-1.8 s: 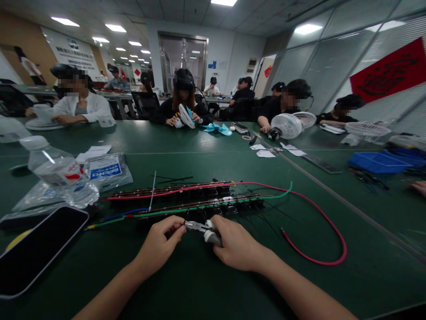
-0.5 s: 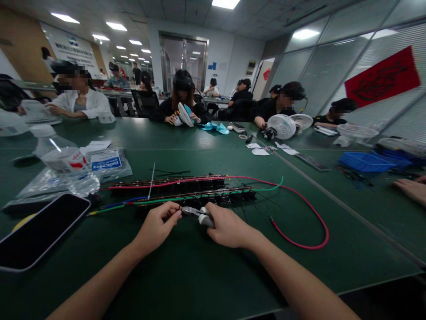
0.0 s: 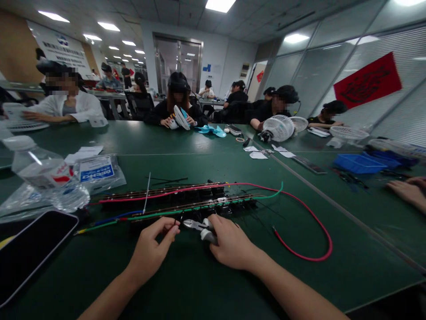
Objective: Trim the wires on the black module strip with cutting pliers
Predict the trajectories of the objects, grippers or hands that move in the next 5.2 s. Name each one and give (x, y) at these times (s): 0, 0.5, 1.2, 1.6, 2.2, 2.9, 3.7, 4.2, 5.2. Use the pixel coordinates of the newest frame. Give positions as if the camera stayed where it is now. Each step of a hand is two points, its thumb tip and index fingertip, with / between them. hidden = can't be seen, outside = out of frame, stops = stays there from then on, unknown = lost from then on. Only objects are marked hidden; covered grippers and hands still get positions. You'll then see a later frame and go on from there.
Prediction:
left hand: (177, 229)/(180, 226) (176, 227)/(179, 225) (177, 226)/(179, 224) (182, 227)/(184, 228) (183, 234)/(182, 240) (184, 233)/(184, 242) (182, 236)/(184, 242) (182, 237)/(183, 243) (183, 239)/(183, 246)
right hand: (215, 245)/(208, 229) (215, 246)/(208, 229) (214, 244)/(207, 226) (214, 243)/(205, 225) (212, 241)/(200, 217) (214, 244)/(201, 221) (211, 243)/(201, 225) (210, 243)/(200, 224) (208, 243)/(204, 233)

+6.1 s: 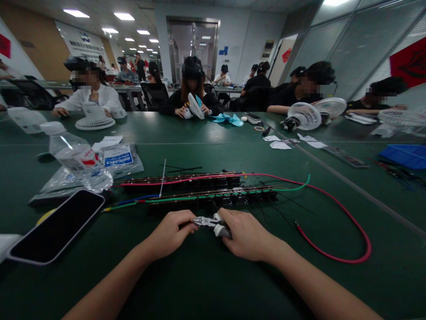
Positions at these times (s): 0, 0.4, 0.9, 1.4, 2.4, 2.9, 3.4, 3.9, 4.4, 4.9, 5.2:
left hand: (194, 224)/(196, 232) (195, 225)/(196, 234) (198, 222)/(201, 230) (198, 224)/(198, 229) (197, 221)/(199, 223) stops
right hand: (225, 235)/(222, 225) (228, 236)/(224, 228) (226, 232)/(218, 219) (224, 233)/(213, 211) (225, 233)/(213, 208) (224, 231)/(214, 213) (225, 231)/(217, 218) (226, 230)/(216, 210) stops

